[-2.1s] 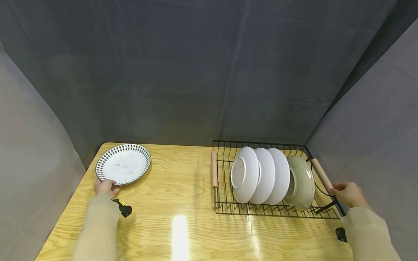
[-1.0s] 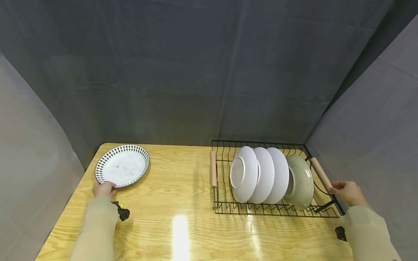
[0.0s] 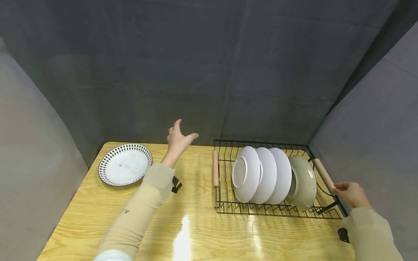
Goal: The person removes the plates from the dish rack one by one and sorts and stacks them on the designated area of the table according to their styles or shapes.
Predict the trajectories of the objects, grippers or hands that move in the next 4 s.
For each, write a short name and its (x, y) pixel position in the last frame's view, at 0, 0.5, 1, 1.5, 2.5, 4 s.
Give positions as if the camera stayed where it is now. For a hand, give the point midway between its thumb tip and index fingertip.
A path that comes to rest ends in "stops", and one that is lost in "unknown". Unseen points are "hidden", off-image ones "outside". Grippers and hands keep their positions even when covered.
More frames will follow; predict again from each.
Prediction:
left hand: (195, 126) (236, 133) (261, 150) (258, 161) (248, 155) unknown

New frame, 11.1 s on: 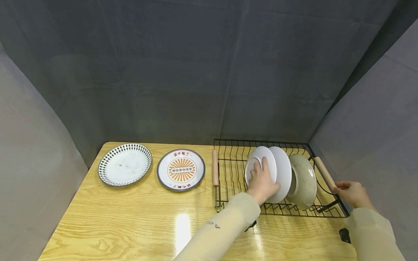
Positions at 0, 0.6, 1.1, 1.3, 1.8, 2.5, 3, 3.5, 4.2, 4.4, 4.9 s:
white plate with large red Chinese characters: (261, 174) (256, 171) (254, 170) (252, 169) (249, 168) (244, 153) (223, 141) (190, 138) (178, 159) (178, 163) (179, 167)
left hand: (274, 168) (266, 167) (263, 164) (260, 161) (255, 156) (244, 140) (215, 134) (179, 139) (167, 161) (167, 164) (168, 169)

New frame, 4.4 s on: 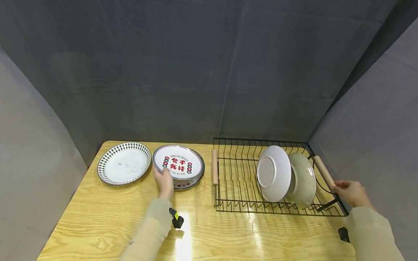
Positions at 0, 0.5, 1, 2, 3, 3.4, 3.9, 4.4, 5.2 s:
left hand: (166, 163) (168, 168) (167, 170) (169, 176) (172, 177) (171, 169) (211, 148) (252, 147) (283, 167)

